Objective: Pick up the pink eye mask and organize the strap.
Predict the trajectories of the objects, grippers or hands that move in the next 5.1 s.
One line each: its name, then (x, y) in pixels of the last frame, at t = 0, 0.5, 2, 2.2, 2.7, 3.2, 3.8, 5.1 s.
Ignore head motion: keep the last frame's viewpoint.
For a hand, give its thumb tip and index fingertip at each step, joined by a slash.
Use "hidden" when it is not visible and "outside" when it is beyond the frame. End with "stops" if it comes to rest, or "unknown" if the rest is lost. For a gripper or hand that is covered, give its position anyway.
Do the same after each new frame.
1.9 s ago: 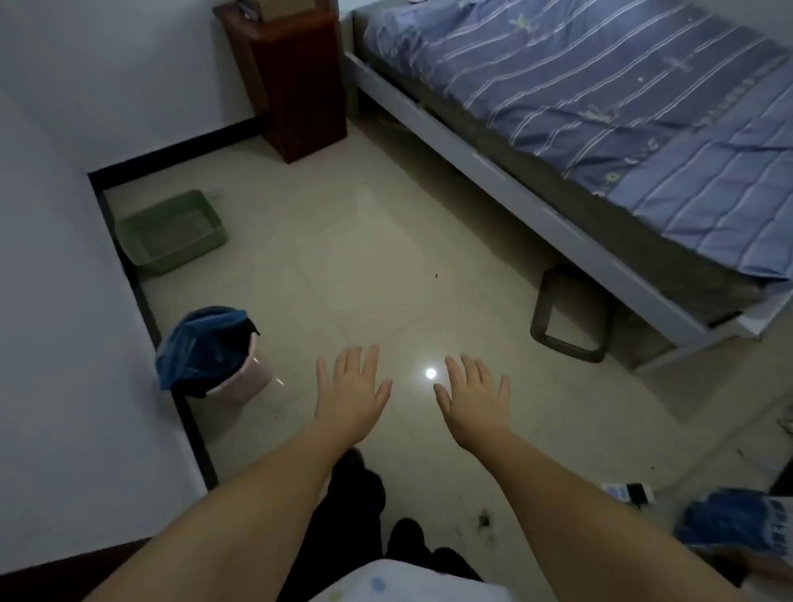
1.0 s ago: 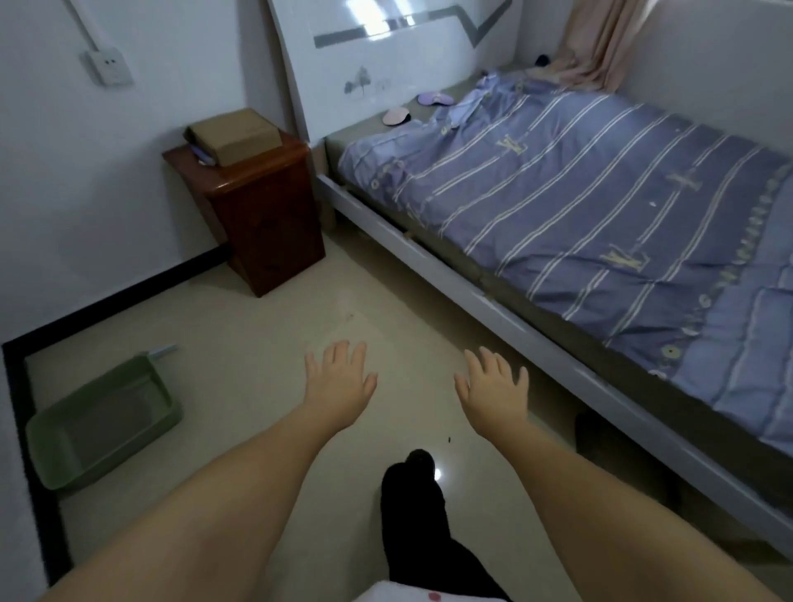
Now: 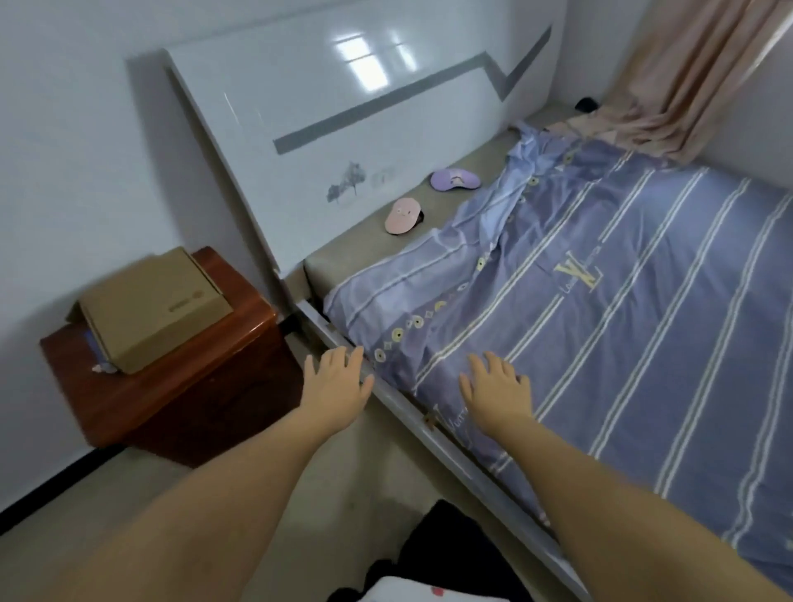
pink eye mask: (403, 216) (403, 216) (409, 182) (409, 168) (360, 160) (233, 243) (215, 257) (218, 248)
left hand: (370, 374)/(357, 346) (375, 246)/(365, 234) (409, 160)/(416, 163) (408, 135)/(418, 141) (350, 146)/(353, 137) (204, 323)/(223, 333) (212, 331)/(216, 341) (224, 355)/(276, 387)
right hand: (463, 374)/(472, 355) (436, 242)/(441, 237) (413, 159)/(420, 150) (414, 139)/(414, 135) (360, 124)/(354, 126) (231, 235)/(217, 226) (213, 253)/(204, 245) (219, 240)/(209, 232)

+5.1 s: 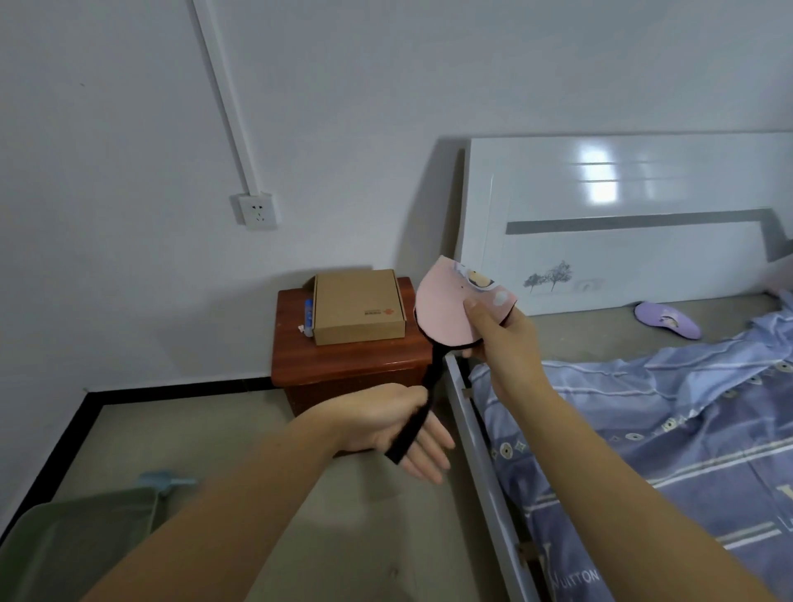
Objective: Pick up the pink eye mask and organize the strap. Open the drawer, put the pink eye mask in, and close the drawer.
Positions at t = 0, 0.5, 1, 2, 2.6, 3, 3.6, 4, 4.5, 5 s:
pink eye mask: (457, 303) (438, 361) (439, 404) (385, 406) (391, 368) (392, 368) (394, 398) (388, 390) (357, 389) (351, 394)
wooden nightstand drawer: (353, 389) (353, 389) (353, 389) (353, 389) (354, 362) (354, 371) (359, 397) (362, 398) (358, 403) (361, 415)
left hand: (425, 387)/(450, 439) (419, 359)/(439, 326) (415, 390)/(427, 359) (371, 418)/(376, 422) (305, 396)/(291, 381) (298, 400)/(292, 387) (299, 451)/(287, 429) (311, 426)/(303, 401) (337, 446)/(339, 435) (335, 472)/(345, 454)
right hand: (470, 301)/(469, 293) (442, 330)/(418, 341) (412, 332)/(410, 337) (403, 427)/(395, 423) (414, 378)/(414, 369) (416, 376)/(417, 368) (425, 420)/(420, 417) (421, 413)/(416, 411) (385, 407)/(383, 400) (377, 405)/(378, 399)

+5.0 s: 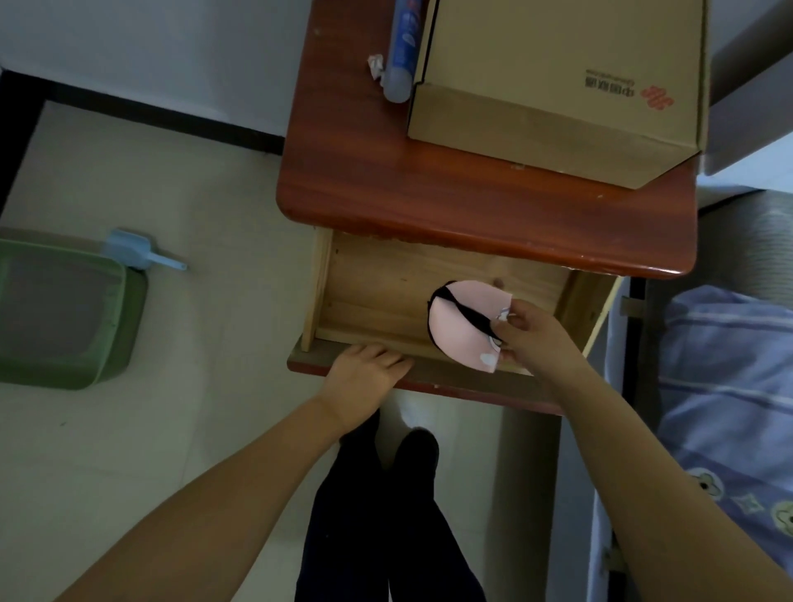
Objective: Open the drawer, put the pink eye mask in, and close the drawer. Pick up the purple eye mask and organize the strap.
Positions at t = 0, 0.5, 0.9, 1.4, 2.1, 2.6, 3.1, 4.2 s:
pink eye mask: (468, 324) (375, 297) (373, 280) stops
wooden nightstand drawer: (452, 325) (456, 320) (467, 313) (480, 295) hidden hidden hidden hidden
left hand: (378, 404)/(402, 378) (395, 380)/(409, 371) (397, 389)/(410, 372) (407, 346)/(421, 326) (647, 307)/(626, 291) outside outside unknown
right hand: (492, 319)/(492, 298) (398, 286)/(401, 288) (492, 382)/(478, 413) (515, 350)/(505, 346) (755, 364)/(717, 388) outside outside unknown

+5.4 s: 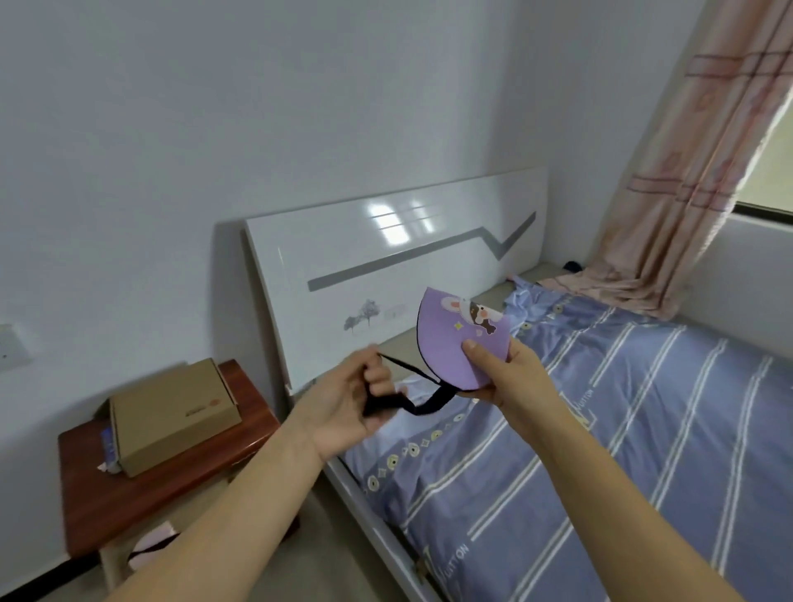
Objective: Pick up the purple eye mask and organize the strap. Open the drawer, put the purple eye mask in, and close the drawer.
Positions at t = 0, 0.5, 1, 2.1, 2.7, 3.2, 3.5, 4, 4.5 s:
purple eye mask: (460, 338) (485, 339) (446, 352) (404, 444) (354, 416) (255, 486) (206, 506) (218, 505) (213, 504)
left hand: (384, 347)/(376, 365) (406, 374)/(404, 324) (360, 285)/(383, 272) (382, 404)/(408, 377) (338, 406)/(369, 376) (230, 487)/(244, 486) (179, 523)/(185, 519) (199, 520)/(205, 527) (191, 562)/(201, 555)
right hand: (462, 342)/(460, 332) (485, 345)/(487, 332) (442, 357)/(435, 353) (404, 358)/(396, 358) (370, 385)/(355, 393) (271, 478)/(270, 488) (232, 505)/(229, 509) (238, 496)/(239, 501) (247, 513)/(243, 521)

